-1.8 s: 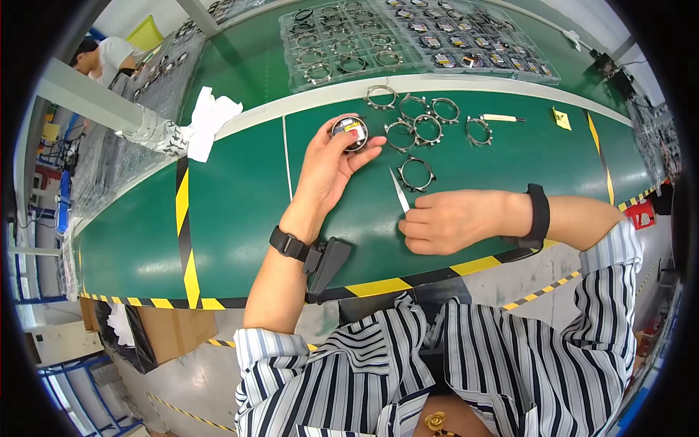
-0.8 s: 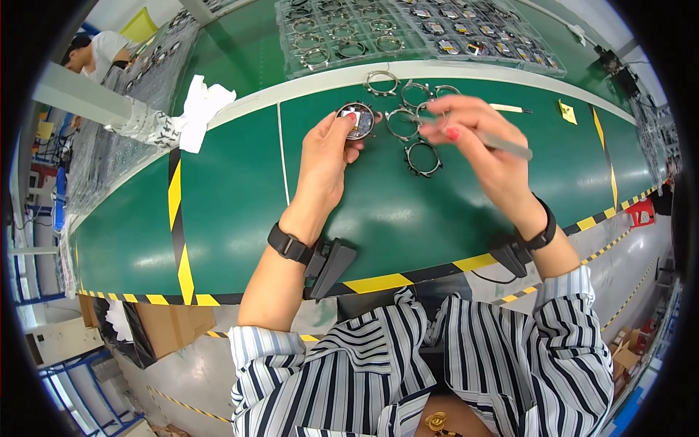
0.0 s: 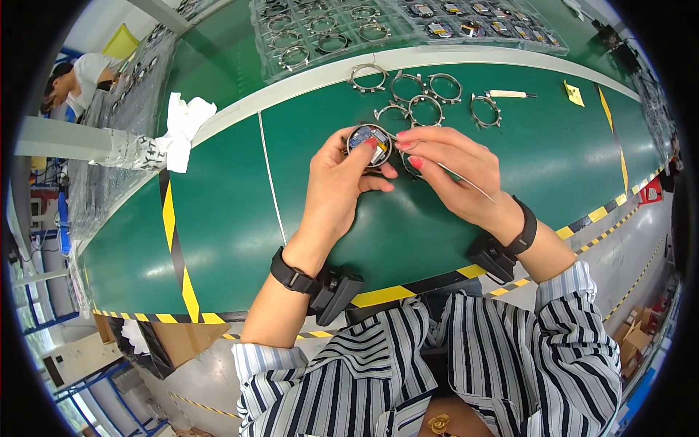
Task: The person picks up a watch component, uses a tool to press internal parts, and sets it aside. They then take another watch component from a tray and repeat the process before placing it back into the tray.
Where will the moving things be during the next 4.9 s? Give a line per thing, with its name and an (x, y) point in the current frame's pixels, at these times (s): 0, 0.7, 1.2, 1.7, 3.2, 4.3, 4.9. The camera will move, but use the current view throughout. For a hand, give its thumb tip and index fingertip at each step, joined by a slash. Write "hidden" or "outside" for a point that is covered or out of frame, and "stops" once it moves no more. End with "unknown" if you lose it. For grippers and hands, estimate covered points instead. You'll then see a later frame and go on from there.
round watch case with electronics: (369, 145) (375, 150) (378, 155) (372, 157) stops
metal tweezers: (450, 172) (449, 177) (446, 179) hidden (429, 202) (423, 207) (434, 192)
left hand: (371, 141)/(375, 134) (374, 142)/(383, 137) (381, 150)/(390, 145) (373, 146)/(375, 145) (374, 152)/(375, 153) (372, 153)/(371, 155) (377, 148)/(378, 151)

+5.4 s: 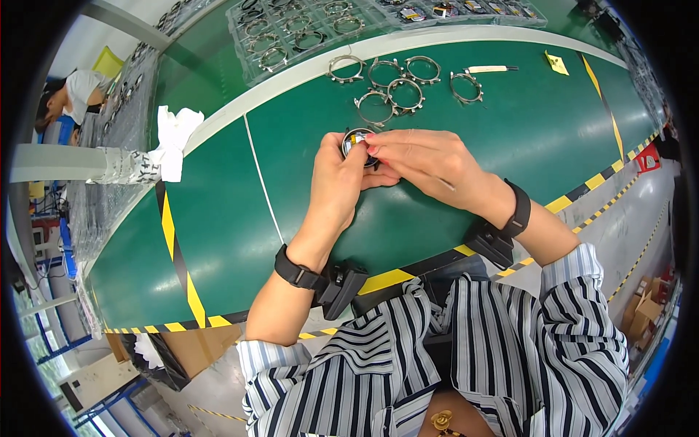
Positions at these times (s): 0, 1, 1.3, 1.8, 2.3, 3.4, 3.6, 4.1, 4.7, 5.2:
metal tweezers: (421, 172) (423, 189) (423, 183) (431, 178) (430, 184) (424, 191) stops
left hand: (364, 136)/(368, 139) (363, 143)/(364, 143) (363, 141)/(359, 147) (366, 139)/(365, 140) (368, 147)/(363, 147) stops
right hand: (396, 163)/(382, 150) (397, 169)/(383, 154) (396, 163)/(383, 151) (403, 161)/(388, 151) (402, 165)/(390, 154) (403, 173)/(387, 157) (405, 174)/(389, 158) (408, 178)/(393, 162) (402, 174)/(390, 160) (403, 175)/(391, 161)

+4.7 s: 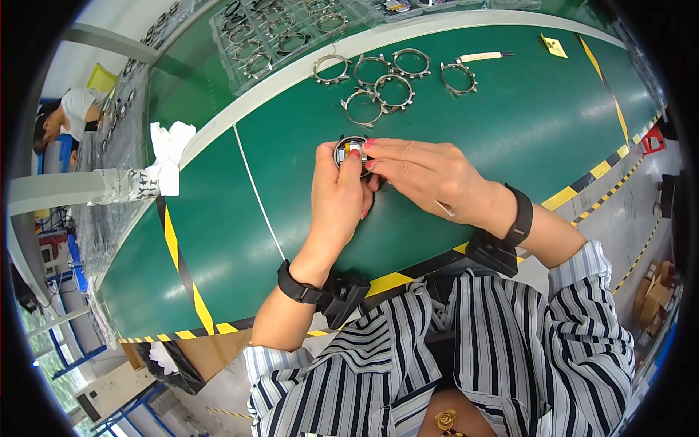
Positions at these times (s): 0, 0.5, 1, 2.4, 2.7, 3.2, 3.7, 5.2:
round watch case with electronics: (353, 155) (355, 156) (353, 153) (360, 139) (358, 147) (358, 152) stops
metal tweezers: (421, 191) (419, 192) (420, 189) (482, 125) (433, 164) (426, 170) (425, 177) (417, 202)
left hand: (354, 150)/(357, 151) (357, 153)/(359, 153) (355, 149)/(356, 149) (355, 137)/(356, 129) (358, 143)/(364, 135) (361, 147)/(365, 144) (358, 147)/(365, 148) (359, 154)/(360, 155)
right hand: (393, 176)/(379, 163) (395, 177)/(380, 164) (396, 174)/(381, 160) (442, 126)/(431, 107) (399, 149)/(386, 140) (395, 154)/(382, 147) (396, 163)/(381, 153) (393, 176)/(381, 160)

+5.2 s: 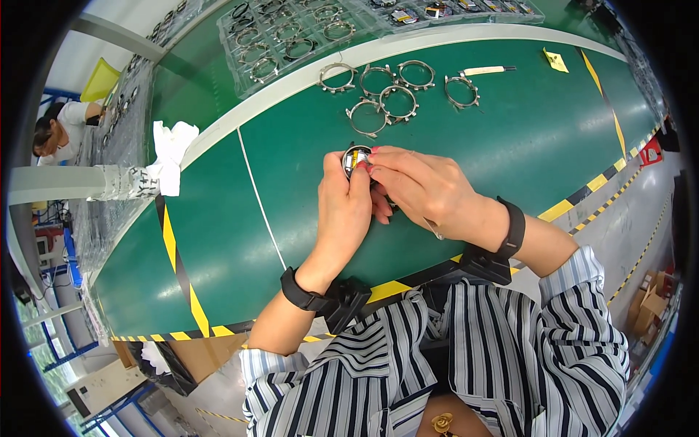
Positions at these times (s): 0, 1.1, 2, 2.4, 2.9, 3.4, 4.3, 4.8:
round watch case with electronics: (360, 164) (316, 142) (346, 152) (349, 155) (323, 146) (333, 149) (351, 157) (351, 158)
metal tweezers: (418, 212) (430, 111) (424, 165) (429, 161) (435, 155) (421, 161) (417, 174) (414, 184)
left hand: (362, 163)/(363, 164) (319, 133)/(320, 125) (345, 148)/(353, 136) (347, 150)/(356, 140) (322, 140)/(328, 130) (335, 138)/(338, 130) (349, 151)/(360, 145) (352, 150)/(359, 147)
right hand: (396, 186)/(384, 169) (393, 110)/(379, 102) (385, 158)/(375, 147) unknown

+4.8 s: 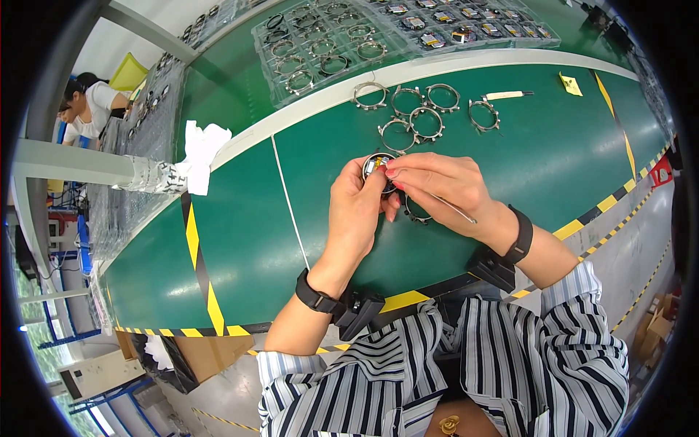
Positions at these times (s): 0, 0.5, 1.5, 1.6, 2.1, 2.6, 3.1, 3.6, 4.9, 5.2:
round watch case with electronics: (381, 173) (379, 173) (378, 175) (378, 175) (380, 176) (380, 177) (381, 177) hidden (380, 167) (374, 160)
metal tweezers: (439, 199) (437, 193) (438, 208) (438, 209) (431, 212) (433, 207) (435, 210) hidden (438, 188) (432, 198)

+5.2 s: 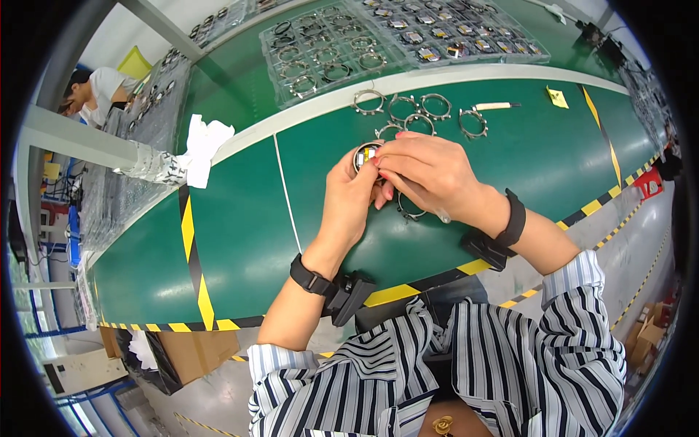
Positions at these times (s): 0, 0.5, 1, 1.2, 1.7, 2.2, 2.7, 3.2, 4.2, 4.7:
round watch case with electronics: (370, 161) (380, 172) (387, 174) (378, 169) (396, 157) (547, 164) (548, 176) (554, 189) (543, 207) (428, 165)
metal tweezers: (424, 199) (432, 201) (442, 200) (445, 178) (505, 176) (493, 154) stops
left hand: (372, 153)/(377, 149) (388, 170)/(388, 169) (391, 173)/(387, 168) (377, 166)/(381, 163) (395, 166)/(395, 137) (397, 174)/(386, 139) (392, 171)/(388, 145) (379, 167)/(376, 147) (369, 164)/(369, 153) (404, 183)/(411, 165)
right hand: (389, 168)/(386, 158) (398, 171)/(414, 173) (402, 172)/(414, 170) (402, 165)/(402, 153) (441, 150)/(434, 137) (548, 164)/(550, 158) (552, 177)/(552, 164) (556, 195)/(557, 184) (548, 201)/(545, 191) (430, 167)/(424, 153)

